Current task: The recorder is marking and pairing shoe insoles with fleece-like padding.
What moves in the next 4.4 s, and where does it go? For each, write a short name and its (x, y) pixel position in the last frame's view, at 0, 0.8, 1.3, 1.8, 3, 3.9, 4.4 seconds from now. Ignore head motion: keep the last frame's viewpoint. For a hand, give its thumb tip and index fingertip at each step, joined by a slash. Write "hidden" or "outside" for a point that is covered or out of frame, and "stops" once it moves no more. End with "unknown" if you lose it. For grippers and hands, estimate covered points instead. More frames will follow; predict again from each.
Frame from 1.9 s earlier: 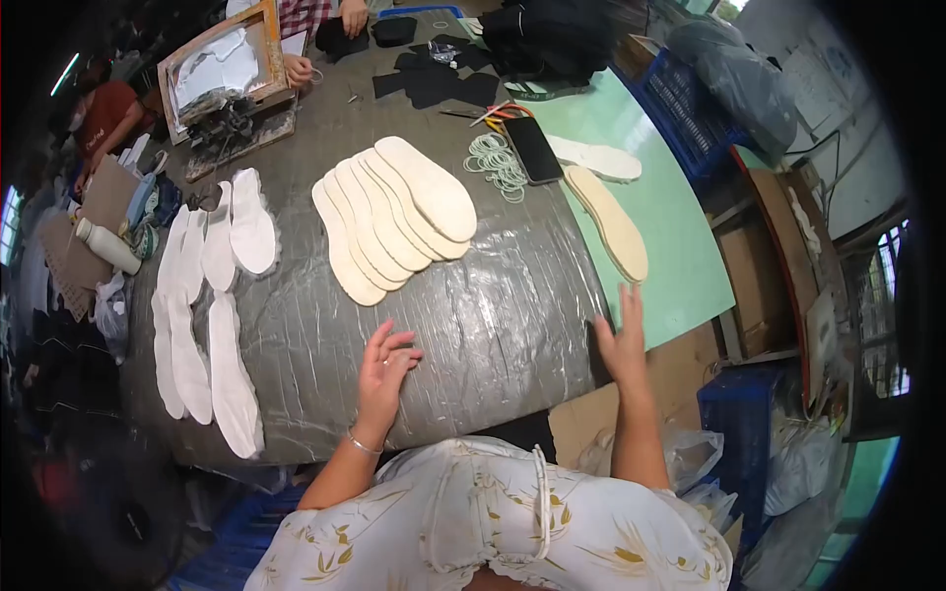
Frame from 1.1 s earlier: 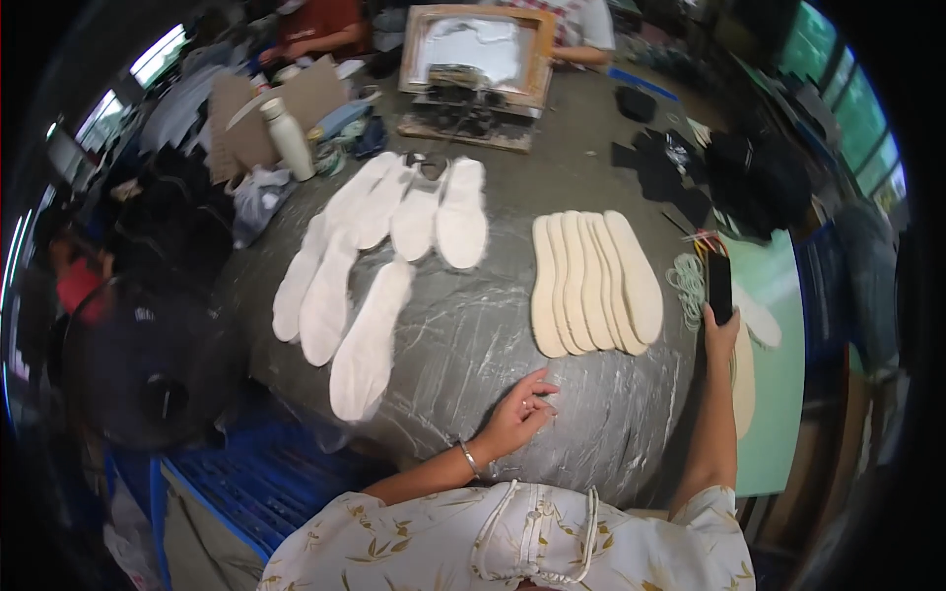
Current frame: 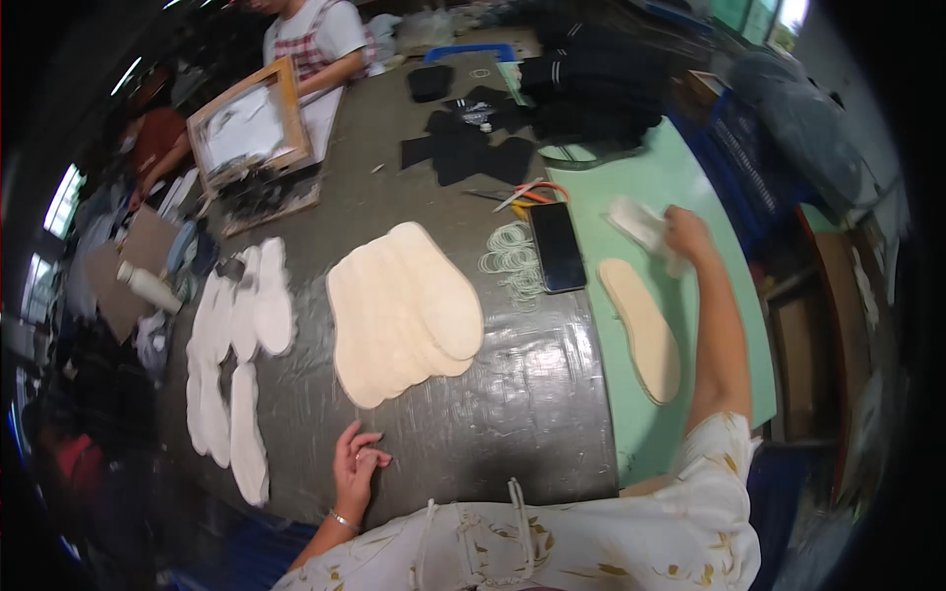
white fleece insole: (650, 235) (552, 419) (542, 431) (545, 443) (558, 447) (561, 424) (552, 422)
left hand: (373, 454)/(357, 424) (243, 308)/(226, 289) (536, 514)/(567, 478) (529, 522)/(563, 482) (560, 399)/(568, 349) (546, 491)/(557, 457) (237, 264)/(228, 249)
right hand: (673, 230)/(670, 219) (585, 420)/(587, 402) (517, 514)/(497, 476) (590, 354)/(583, 328) (719, 460)/(745, 448) (544, 430)/(532, 396) (637, 392)/(638, 393)

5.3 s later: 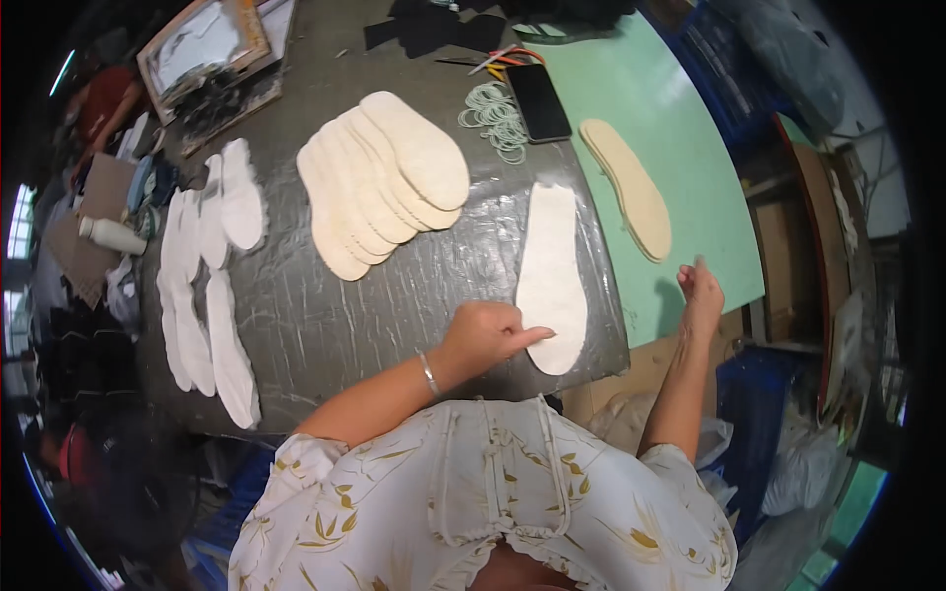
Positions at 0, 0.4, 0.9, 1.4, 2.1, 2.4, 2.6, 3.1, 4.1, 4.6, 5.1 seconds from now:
black marker pen: hidden hidden hidden hidden (303, 25) (303, 25) (344, 58) (400, 58) (498, 161) (482, 147) (570, 212)
black marker cap: hidden hidden hidden hidden hidden (334, 49) (334, 56) (379, 40) (451, 147) (427, 142) (510, 182)
left hand: (532, 334)/(518, 334) (510, 313)/(508, 278) (361, 200)/(343, 169) (311, 222)/(289, 198) (323, 127)/(307, 110) (345, 75)/(317, 75) (362, 69)/(332, 69) (404, 84)/(411, 84) (448, 138)/(468, 145) (427, 141)/(450, 130) (509, 184)/(534, 173)
right hand: (693, 263)/(686, 259) (633, 251)/(651, 218) (601, 245)/(597, 233) (565, 225)/(563, 203) (576, 219)/(571, 211) (573, 220)/(568, 211) (571, 229)/(567, 219) (578, 213)/(574, 200) (530, 168)/(517, 153) (524, 144)/(494, 155) (556, 192)/(548, 174)

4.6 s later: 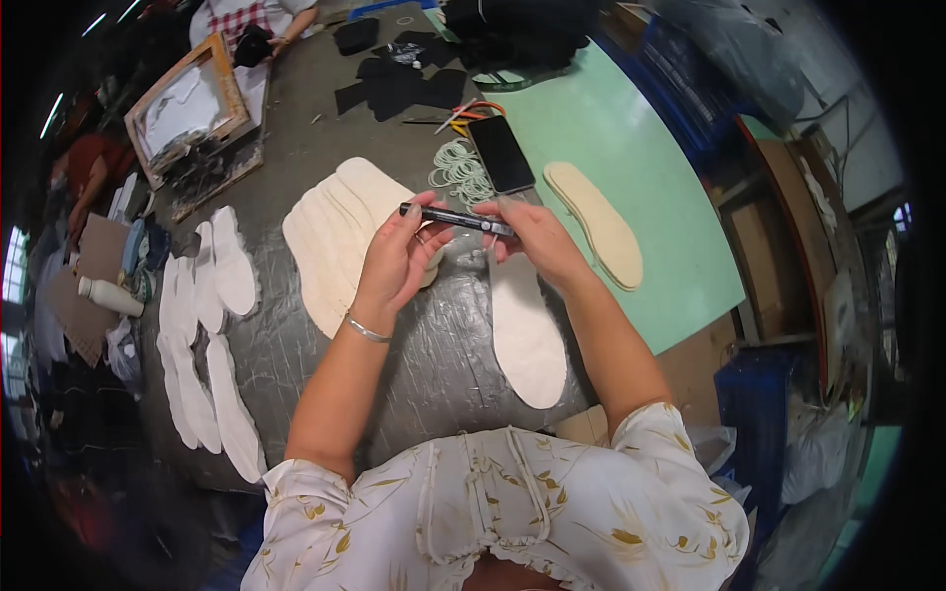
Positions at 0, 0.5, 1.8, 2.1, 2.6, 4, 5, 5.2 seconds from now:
black marker pen: (458, 219) (535, 273) (613, 322) (635, 296) (589, 279) (542, 287) (554, 286) (553, 282)
black marker cap: (414, 210) (488, 244) (358, 196) (496, 338) (525, 366) (519, 346) stops
left hand: (413, 208)/(434, 196) (489, 245)/(512, 232) (387, 194)/(402, 192) (498, 345)/(499, 331) (524, 372)/(527, 358) (519, 355)/(521, 338) stops
right hand: (500, 205)/(475, 216) (532, 248)/(524, 232) (594, 321)/(592, 308) (642, 294)/(634, 276) (600, 265)/(587, 252) (533, 285)/(538, 281) (543, 281)/(548, 276) (540, 279)/(546, 275)

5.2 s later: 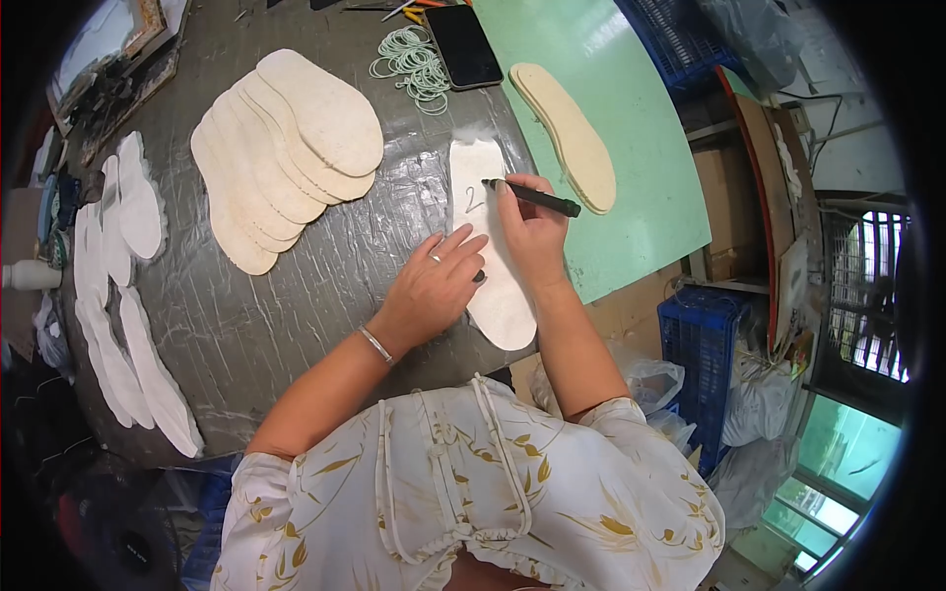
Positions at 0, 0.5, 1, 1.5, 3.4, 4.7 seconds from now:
black marker pen: (532, 195) (538, 206) (547, 197) (546, 200) (556, 201) (544, 243)
black marker cap: (480, 276) (480, 277) (479, 277) (479, 277) (481, 279) (490, 312)
left hand: (473, 282)/(477, 267) (472, 283)/(476, 268) (474, 284)/(478, 266) (474, 285)/(477, 266) (472, 285)/(478, 269) (483, 318)/(492, 295)
right hand: (501, 190)/(508, 185) (510, 200)/(514, 202) (516, 187)/(522, 186) (516, 194)/(523, 191) (525, 196)/(526, 198) (510, 238)/(517, 225)

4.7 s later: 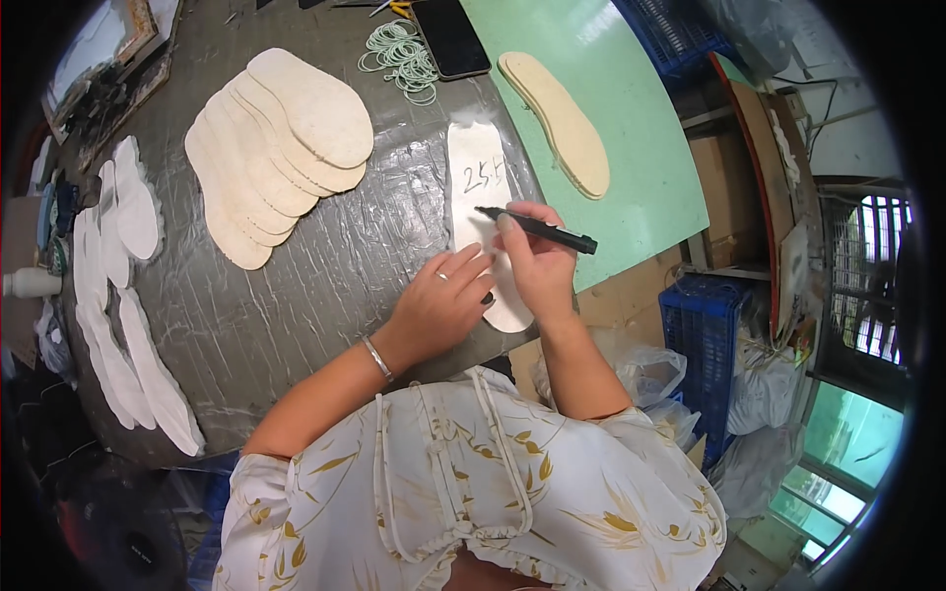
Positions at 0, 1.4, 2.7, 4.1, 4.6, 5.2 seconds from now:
white fleece insole: (486, 226) (481, 229) (493, 220) (494, 220) (495, 221) (511, 228)
black marker pen: (538, 228) (526, 230) (542, 218) (544, 218) (544, 218) (561, 228)
black marker cap: (486, 298) (472, 307) (495, 302) (495, 299) (495, 299) (506, 306)
left hand: (480, 305)/(488, 282) (471, 315)/(479, 296) (495, 315)/(494, 293) (495, 313)/(491, 294) (494, 314)/(491, 293) (499, 314)/(501, 297)
right hand: (503, 224)/(510, 210) (493, 223)/(501, 217) (519, 212)/(520, 208) (519, 212)/(520, 208) (519, 212)/(519, 209) (529, 219)/(533, 213)

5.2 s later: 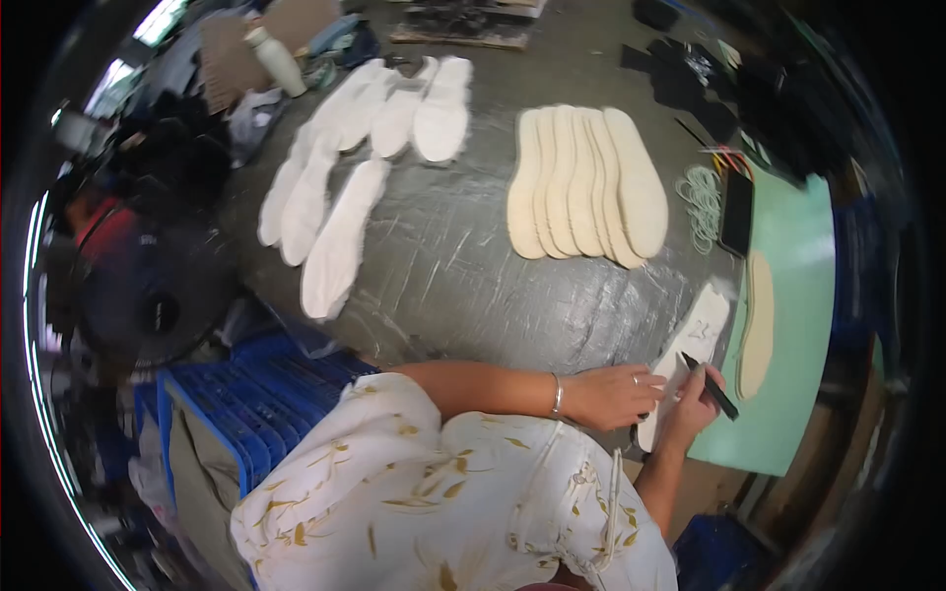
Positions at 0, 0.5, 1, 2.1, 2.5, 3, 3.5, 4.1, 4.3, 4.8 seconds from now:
black marker pen: (709, 386) (699, 373) (694, 372) (709, 389) (707, 379) (705, 374) (701, 388) (713, 382) (710, 378) (701, 387)
black marker cap: (643, 415) (629, 407) (630, 407) (630, 408) (624, 416) stops
left hand: (634, 417)/(644, 406) (622, 408)/(637, 399) (622, 410)/(638, 398) (619, 408)/(639, 400) (611, 417)/(636, 408) stops
right hand: (696, 366)/(699, 363) (684, 357)/(688, 356) (677, 354)/(682, 354) (694, 371)/(696, 371) (692, 360)/(693, 362) (689, 357)/(693, 358) (685, 369)/(687, 372) (699, 363)/(702, 365) (696, 360)/(700, 362) (686, 370)/(689, 371)

